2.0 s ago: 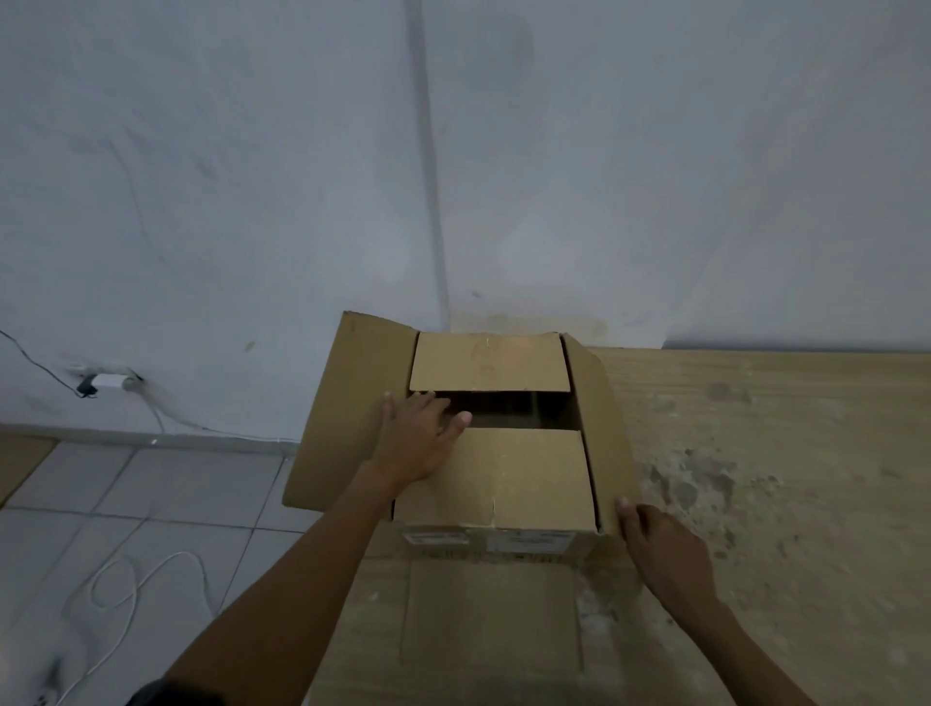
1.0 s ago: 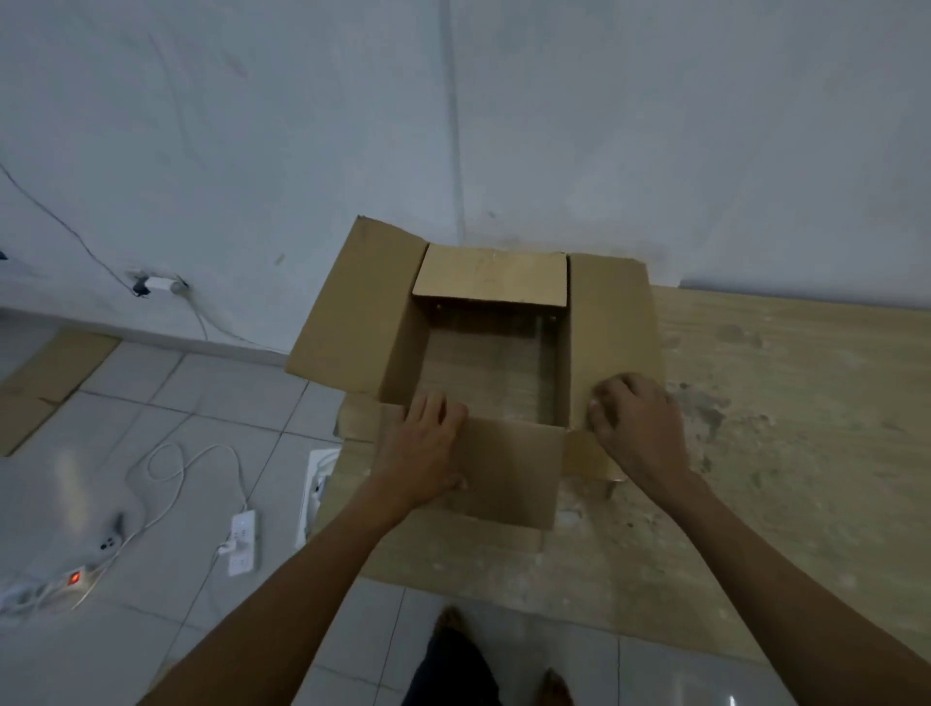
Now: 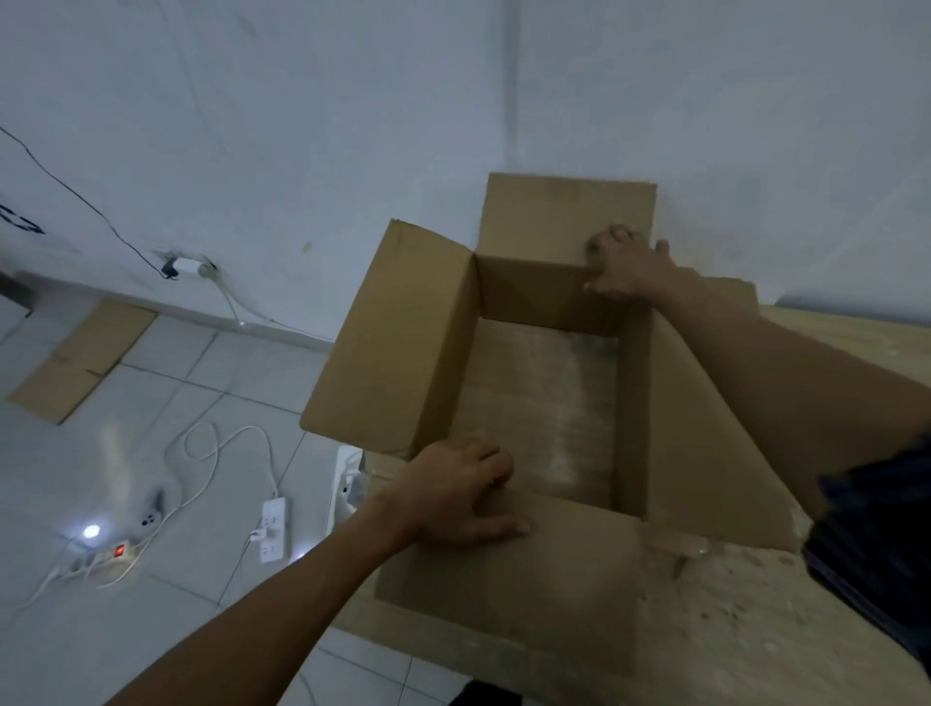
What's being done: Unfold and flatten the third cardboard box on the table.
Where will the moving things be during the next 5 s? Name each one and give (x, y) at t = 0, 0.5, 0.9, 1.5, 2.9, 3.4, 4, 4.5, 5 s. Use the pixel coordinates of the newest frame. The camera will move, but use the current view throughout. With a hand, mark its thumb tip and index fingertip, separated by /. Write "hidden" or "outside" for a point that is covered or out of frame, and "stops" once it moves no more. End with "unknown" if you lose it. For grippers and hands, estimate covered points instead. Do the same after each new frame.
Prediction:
brown PICO cardboard box: (545, 408) (547, 406) (548, 412) (573, 439) (693, 472) (639, 441) (664, 462) (640, 539) (639, 535)
left hand: (527, 520)/(498, 481) (448, 407)/(431, 385) (409, 387)/(330, 339) (436, 331)/(405, 310) (460, 514)/(445, 499) (470, 489)/(409, 446) (450, 404)/(429, 410) (491, 515)/(447, 466) (595, 538)/(537, 462)
right hand: (587, 287)/(596, 240) (629, 249)/(669, 203) (624, 238)/(633, 225) (746, 255)/(749, 259) (899, 628)/(913, 605) (809, 482)/(824, 497) (892, 478)/(885, 507) (811, 603)/(871, 579) (663, 577)/(699, 515)

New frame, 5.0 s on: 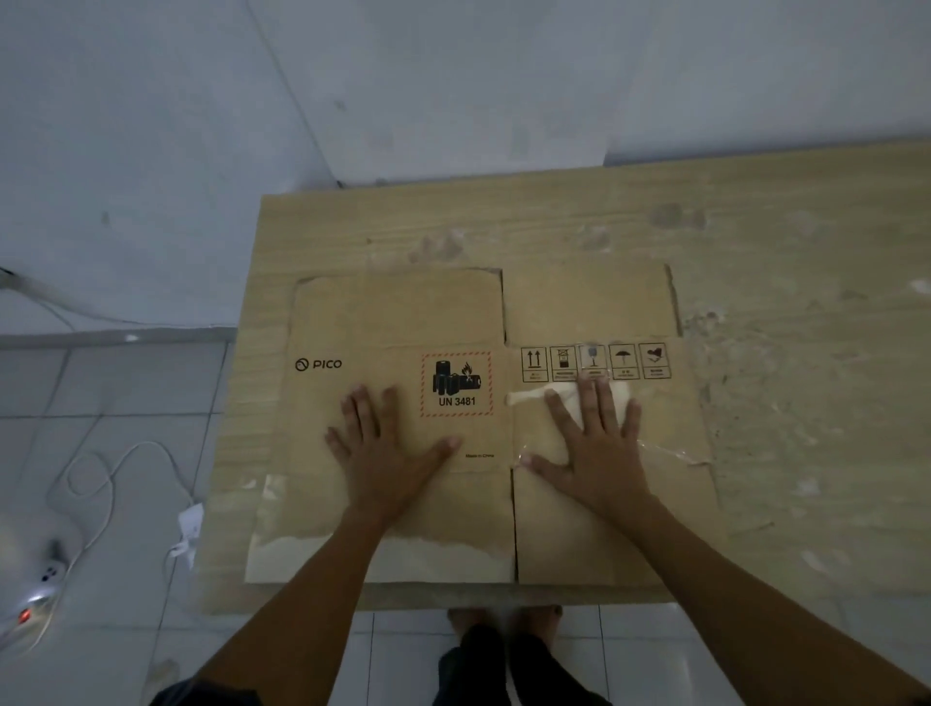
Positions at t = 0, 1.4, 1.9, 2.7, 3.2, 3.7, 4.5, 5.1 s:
brown PICO cardboard box: (498, 425) (493, 414) (489, 417) outside outside outside outside outside
left hand: (453, 440)/(386, 384) (425, 352)/(394, 316) (364, 379)/(283, 379) (920, 256)/(750, 224) outside outside outside outside
right hand: (525, 457)/(554, 389) (472, 374)/(483, 325) (616, 398)/(673, 373) outside outside outside outside outside

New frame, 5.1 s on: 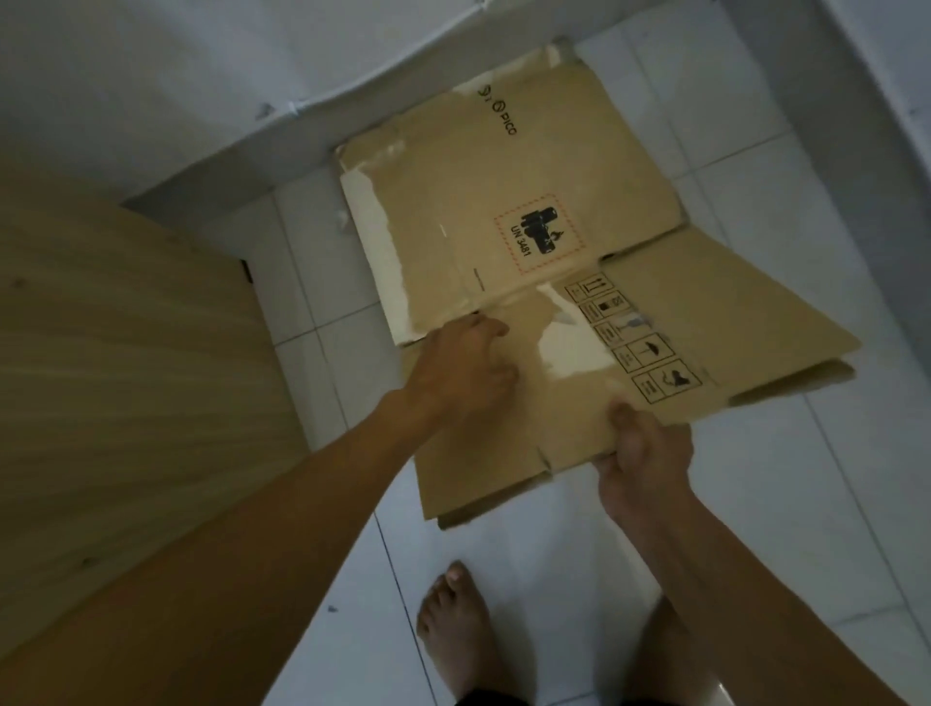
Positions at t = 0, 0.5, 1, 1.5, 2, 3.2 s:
brown PICO cardboard box: (560, 284) (545, 270) (550, 286) (542, 306) (536, 298) (525, 288)
left hand: (517, 368)/(504, 323) (526, 342)/(503, 297) (563, 457)/(512, 362) (545, 449)/(519, 377) (540, 450)/(531, 393) (543, 445)/(523, 385)
right hand: (610, 404)/(649, 360) (607, 409)/(634, 366) (586, 389)/(599, 355) (574, 428)/(570, 437) (607, 450)/(591, 407) (583, 430)/(568, 377)

